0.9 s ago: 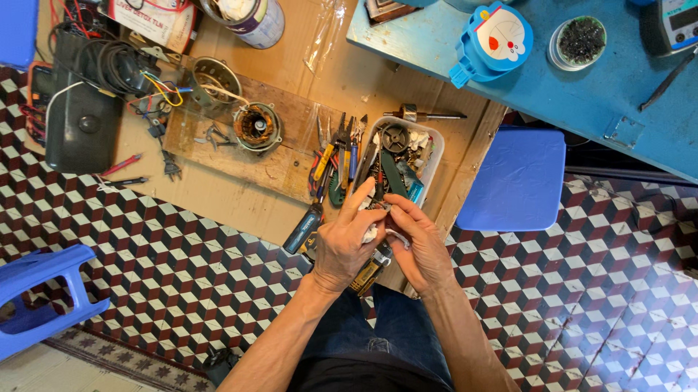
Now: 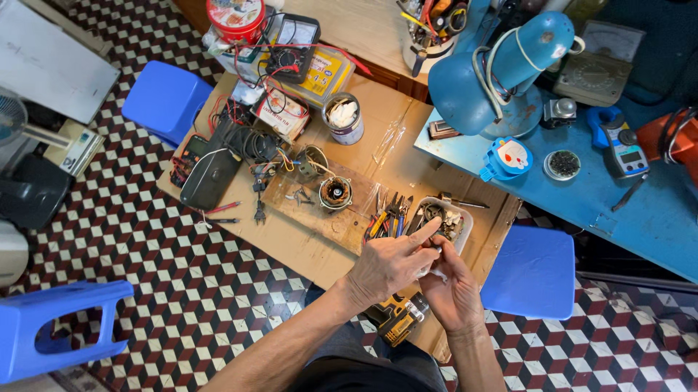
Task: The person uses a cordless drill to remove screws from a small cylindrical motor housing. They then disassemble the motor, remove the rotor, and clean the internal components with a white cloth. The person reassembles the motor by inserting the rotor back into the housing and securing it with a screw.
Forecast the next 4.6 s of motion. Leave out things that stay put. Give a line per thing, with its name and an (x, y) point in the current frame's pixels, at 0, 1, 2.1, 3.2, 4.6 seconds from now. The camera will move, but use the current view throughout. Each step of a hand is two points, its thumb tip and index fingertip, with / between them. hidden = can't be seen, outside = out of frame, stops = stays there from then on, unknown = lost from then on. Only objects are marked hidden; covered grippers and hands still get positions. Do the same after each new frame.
crumpled white cloth: (434, 269) (377, 269) (447, 267) (454, 265) (454, 265)
cylindrical metal motor housing with copper windings: (335, 193) (335, 193) (335, 193) (345, 210) (326, 210)
small metal bushing: hidden (422, 281) hidden (374, 283) (345, 229)
left hand: (428, 263)/(427, 257) (392, 256)/(395, 259) (446, 274)/(451, 262) (355, 240)/(349, 214) (313, 210)/(333, 221)
right hand: (452, 248)/(438, 239) (432, 283)/(437, 277) (450, 332)/(445, 323) (374, 283)/(374, 278) (350, 230)/(348, 227)

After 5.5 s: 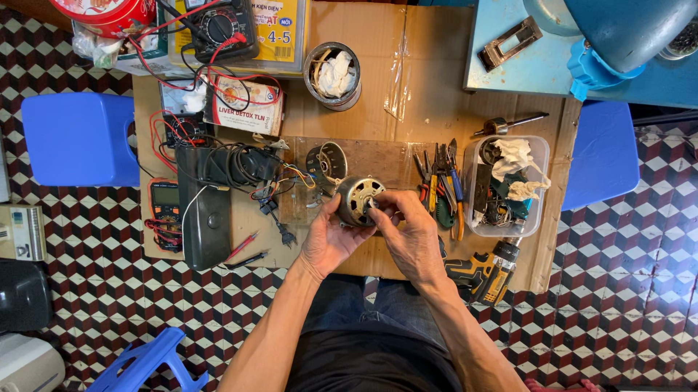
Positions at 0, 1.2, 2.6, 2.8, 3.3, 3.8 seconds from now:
small metal bushing: (371, 203) (378, 204) (385, 203) (385, 203) hidden hidden
left hand: (334, 197)/(361, 196) (346, 197)/(365, 194) (355, 199)/(372, 199) (354, 198)/(372, 195) (328, 195)/(354, 191) (326, 196)/(349, 191)
right hand: (372, 214)/(377, 199) (383, 211)/(385, 201) (389, 209)/(393, 202) (390, 210)/(394, 201) (419, 212)/(421, 198) (402, 195)/(404, 190)

